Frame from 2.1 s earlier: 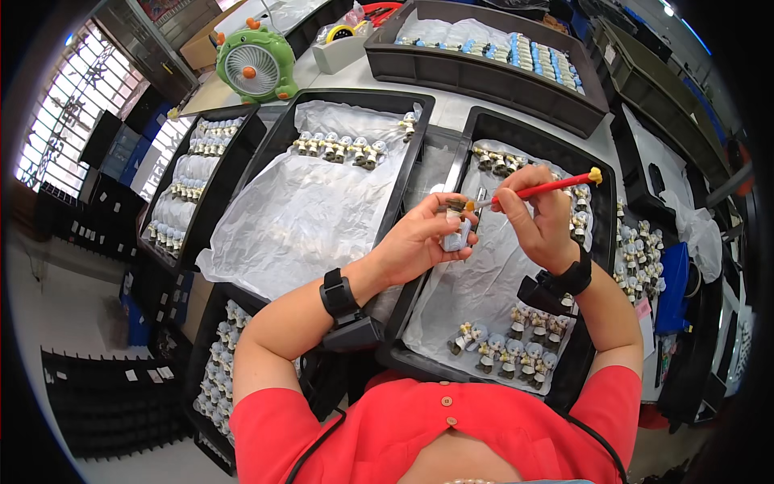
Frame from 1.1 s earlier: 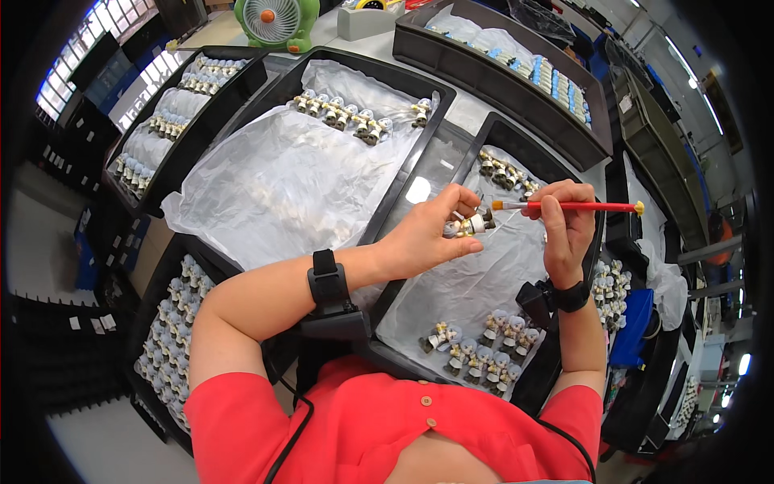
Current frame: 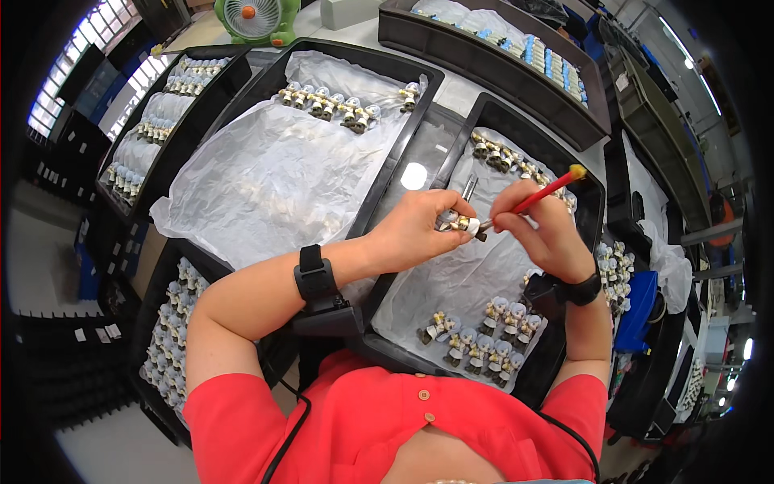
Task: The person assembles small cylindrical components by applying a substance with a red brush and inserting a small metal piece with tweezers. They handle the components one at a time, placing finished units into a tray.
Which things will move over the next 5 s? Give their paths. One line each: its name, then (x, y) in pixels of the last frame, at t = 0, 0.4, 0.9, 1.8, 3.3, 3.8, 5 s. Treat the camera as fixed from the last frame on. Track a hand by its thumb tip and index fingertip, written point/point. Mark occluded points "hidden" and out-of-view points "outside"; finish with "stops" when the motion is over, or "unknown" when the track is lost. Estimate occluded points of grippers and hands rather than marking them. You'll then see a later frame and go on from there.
small white and pale blue figurine: (462, 224) (461, 222) (459, 224) (444, 193) (446, 200) (445, 200) (441, 190)
red-handled brush: (533, 198) (548, 190) (550, 190) (578, 186) (545, 195) (540, 192) (562, 153)
left hand: (469, 236)/(470, 216) (467, 236)/(470, 217) (465, 236)/(468, 217) (449, 184)/(453, 177) (450, 186)/(460, 189) (449, 186)/(459, 189) (439, 177)/(448, 173)
right hand: (500, 219)/(501, 211) (510, 205)/(514, 202) (508, 203)/(516, 196) (528, 182)/(535, 176) (492, 189)/(502, 186) (490, 192)/(498, 187) (519, 161)/(523, 161)

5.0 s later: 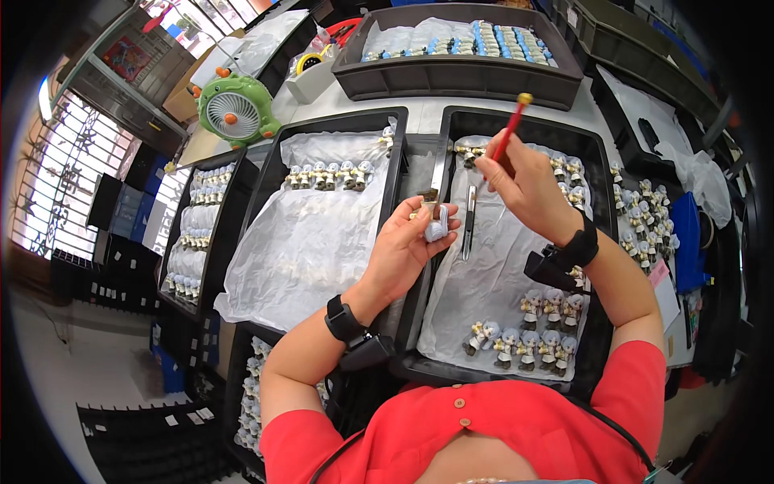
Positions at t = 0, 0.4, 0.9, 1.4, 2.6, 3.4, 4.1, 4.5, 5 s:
small white and pale blue figurine: (433, 217) (429, 213) (429, 214) (425, 210) (443, 218) (439, 219) (440, 218) (436, 217) (428, 200)
red-handled brush: (505, 138) (477, 272) stops
slim black craft knife: (469, 223) (469, 223) (472, 232) (482, 196) (499, 197) (483, 210) (476, 230) stops
left hand: (424, 207)/(435, 199) (418, 205)/(429, 194) (417, 205)/(423, 184) (410, 201)/(416, 179) (431, 208)/(439, 185) (434, 213)/(440, 186) (448, 223)/(429, 189) (448, 226)/(425, 187) (430, 213)/(426, 188)
right hand: (484, 162)/(491, 158) (490, 249)/(498, 247) (485, 232)/(476, 222) (491, 194)/(484, 189) (469, 196)/(459, 173) (490, 232)/(507, 232) (460, 210)/(447, 202) (456, 210)/(442, 198) (455, 211)/(452, 196)

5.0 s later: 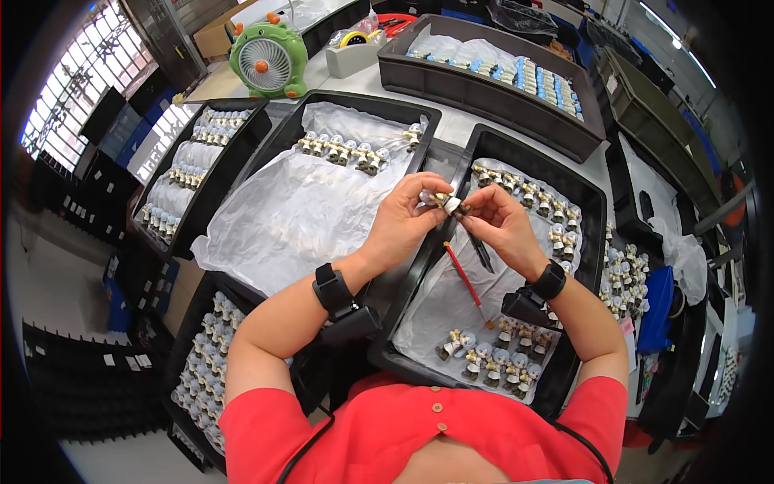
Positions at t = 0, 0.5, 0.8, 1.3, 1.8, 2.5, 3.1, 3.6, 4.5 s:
small white and pale blue figurine: (445, 202) (446, 201) (435, 202) (430, 208) (436, 214) (429, 211) (444, 206) stops
slim black craft knife: (476, 243) (476, 243) (476, 243) (462, 229) (502, 186) (529, 185) (527, 194) (519, 214) (523, 199)
left hand: (444, 215)/(448, 191) (443, 212)/(449, 184) (444, 214)/(439, 195) (436, 216)/(430, 204) (440, 218)/(435, 208) (433, 214)/(430, 205) (449, 207)/(445, 202) stops
right hand: (467, 220)/(469, 205) (466, 220)/(467, 208) (467, 232)/(476, 215) (467, 255)/(472, 230) (482, 198)/(481, 194) (479, 193)/(479, 181) (492, 199)/(494, 186) (481, 215)/(482, 202) (492, 203)/(495, 193)

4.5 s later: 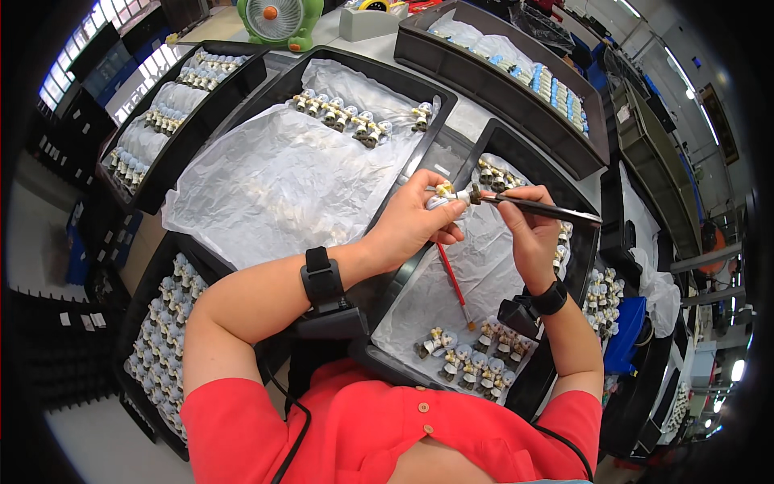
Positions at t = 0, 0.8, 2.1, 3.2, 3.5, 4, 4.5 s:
slim black craft knife: (542, 209) (532, 195) (512, 195) stops
left hand: (462, 203)/(451, 190) (468, 207)/(459, 196) (472, 214)/(469, 200) (471, 213)/(470, 196) (473, 216)/(472, 201) (470, 213)/(468, 198) (471, 212)/(467, 197)
right hand: (504, 205)/(508, 194) (507, 196)/(502, 189) (503, 199)/(488, 195) stops

